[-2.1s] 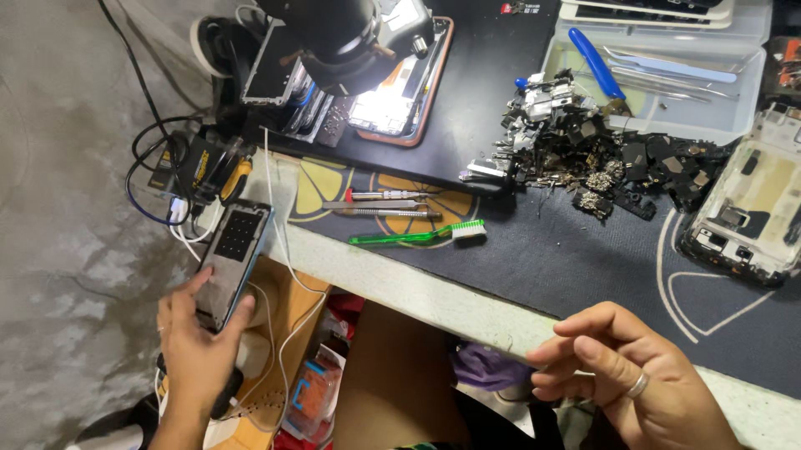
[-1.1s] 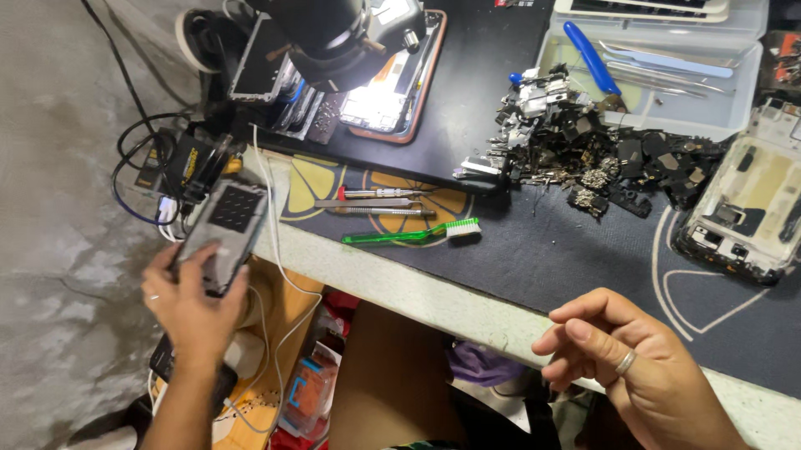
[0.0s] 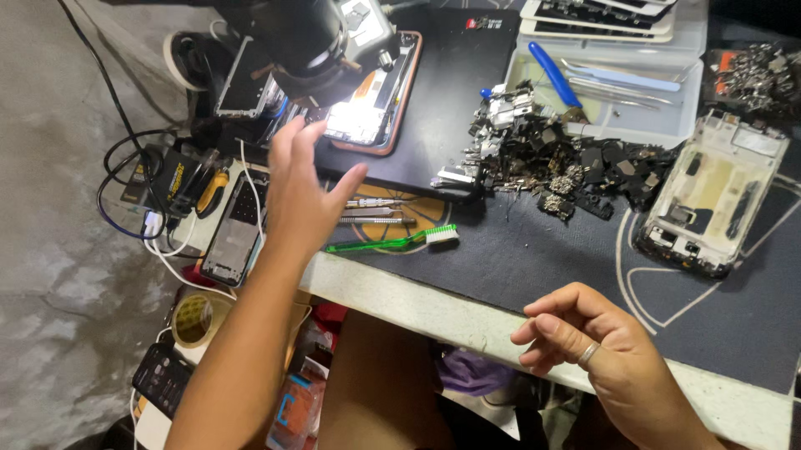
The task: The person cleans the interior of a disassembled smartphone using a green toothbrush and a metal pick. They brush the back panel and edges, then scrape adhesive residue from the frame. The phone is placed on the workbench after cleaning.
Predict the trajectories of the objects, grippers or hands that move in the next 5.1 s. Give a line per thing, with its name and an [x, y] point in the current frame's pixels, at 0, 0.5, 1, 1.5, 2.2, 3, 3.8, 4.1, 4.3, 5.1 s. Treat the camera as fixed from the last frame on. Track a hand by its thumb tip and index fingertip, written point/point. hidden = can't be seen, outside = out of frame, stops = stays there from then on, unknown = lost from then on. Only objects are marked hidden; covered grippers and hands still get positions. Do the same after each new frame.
phone frame with orange flex cable: [370, 95] [372, 92] [367, 86] [382, 149] [543, 282] [547, 315] [511, 292] [507, 296] [521, 300] [521, 300]
red-capped precision screwdriver: [369, 202] [369, 202] [369, 202] [369, 202] [369, 202] [369, 202] [369, 202] [369, 202] [378, 205] [486, 246]
left hand: [363, 169]/[321, 123] [387, 146]/[348, 116] [376, 134]/[341, 108] [381, 222]/[348, 179] [524, 385]/[488, 307] [465, 284]/[460, 226] [459, 283]/[464, 247] [372, 223]/[385, 204] [350, 210]/[362, 184] [448, 255]/[463, 233]
right hand: [549, 319]/[530, 316] [547, 321]/[531, 318] [549, 317]/[531, 316] [595, 283]/[575, 308] [562, 295]/[548, 274] [564, 302]/[567, 285] [525, 352]/[558, 273] [521, 345]/[542, 266] [549, 319]/[552, 284] [517, 275]/[522, 221]

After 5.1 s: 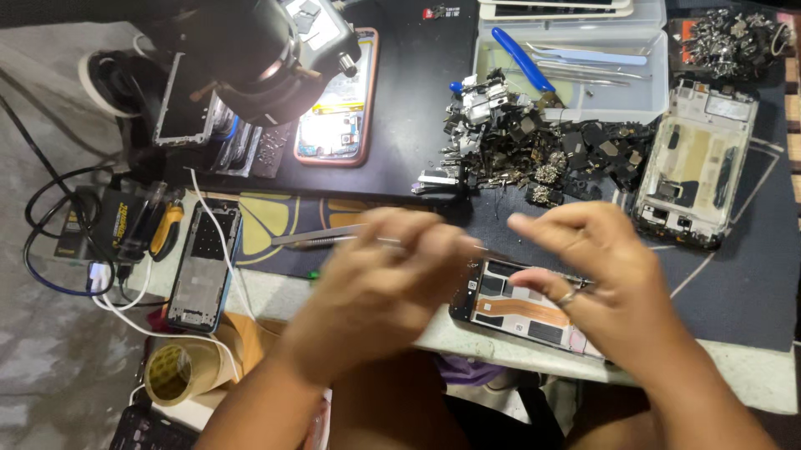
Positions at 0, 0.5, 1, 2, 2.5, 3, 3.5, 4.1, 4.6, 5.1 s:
red-capped precision screwdriver: [482, 254] [595, 208] [563, 238] [542, 251] [535, 255] [537, 255] [594, 230] [695, 208] [525, 339] [375, 258]
left hand: [448, 275]/[462, 250] [454, 259]/[455, 244] [474, 274]/[474, 257] [468, 267]/[464, 260] [472, 273]/[469, 261] [467, 273]/[469, 264] [450, 260]/[447, 251] [492, 289]/[476, 296] [535, 380]/[551, 366] [364, 272]/[335, 256]
right hand: [523, 283]/[521, 226] [550, 236]/[551, 217] [526, 247]/[525, 241] [506, 266]/[504, 255] [499, 268]/[497, 261] [501, 268]/[500, 262] [546, 238]/[550, 224] [639, 209]/[648, 196] [515, 330]/[521, 303] [537, 250]/[537, 234]

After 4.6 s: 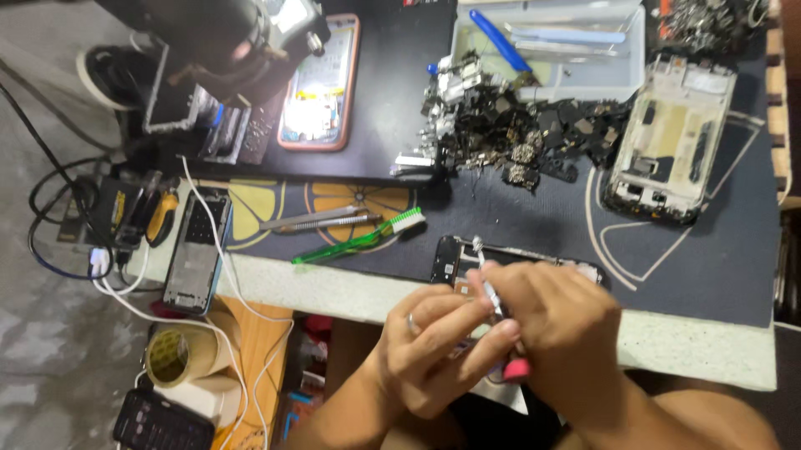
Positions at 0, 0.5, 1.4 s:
red-capped precision screwdriver: [498, 310] [352, 232] [416, 256]
left hand: [500, 345]/[510, 327] [336, 241]/[307, 225] [400, 246]/[389, 205]
right hand: [484, 298]/[488, 270] [512, 223]/[512, 206] [621, 108]/[628, 113]

